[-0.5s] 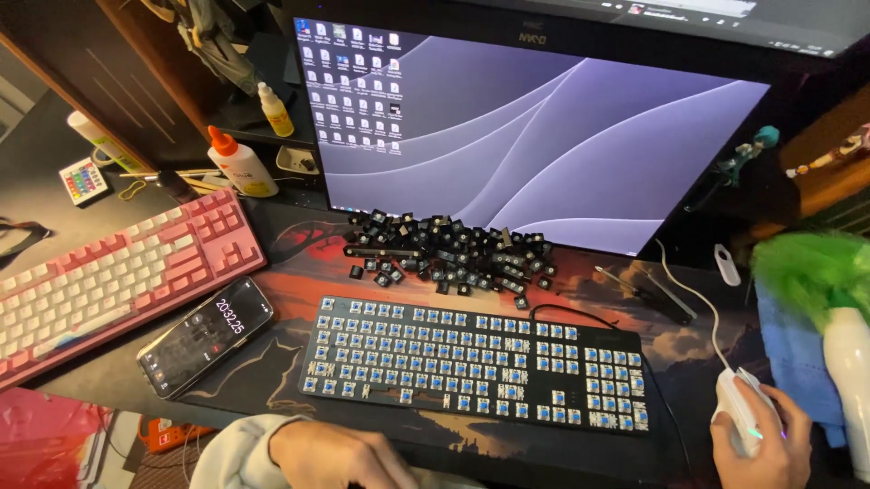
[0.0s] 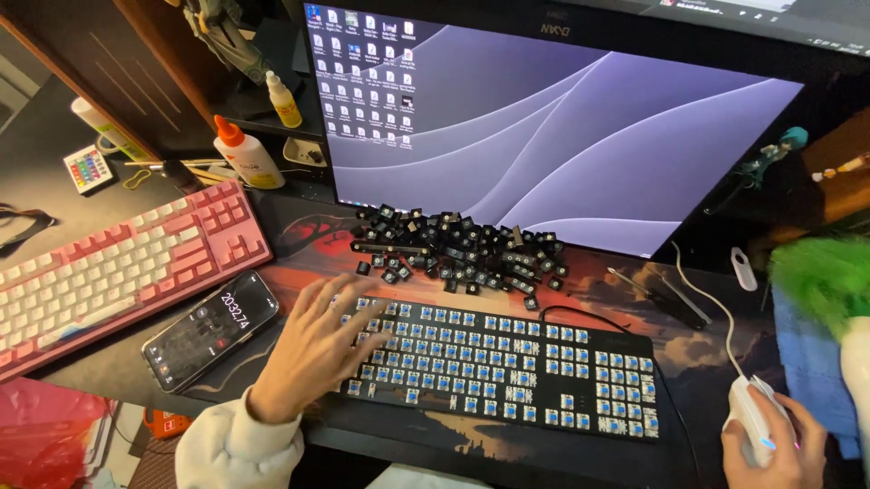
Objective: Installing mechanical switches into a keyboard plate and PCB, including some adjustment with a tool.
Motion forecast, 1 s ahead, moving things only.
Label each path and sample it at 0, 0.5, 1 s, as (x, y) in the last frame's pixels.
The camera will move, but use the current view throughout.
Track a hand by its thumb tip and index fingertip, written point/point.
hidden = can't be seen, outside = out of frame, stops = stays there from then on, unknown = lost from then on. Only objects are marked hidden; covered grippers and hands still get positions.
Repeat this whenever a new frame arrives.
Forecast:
left hand: (392, 347)/(390, 308) (418, 416)/(428, 315) (429, 414)/(429, 315)

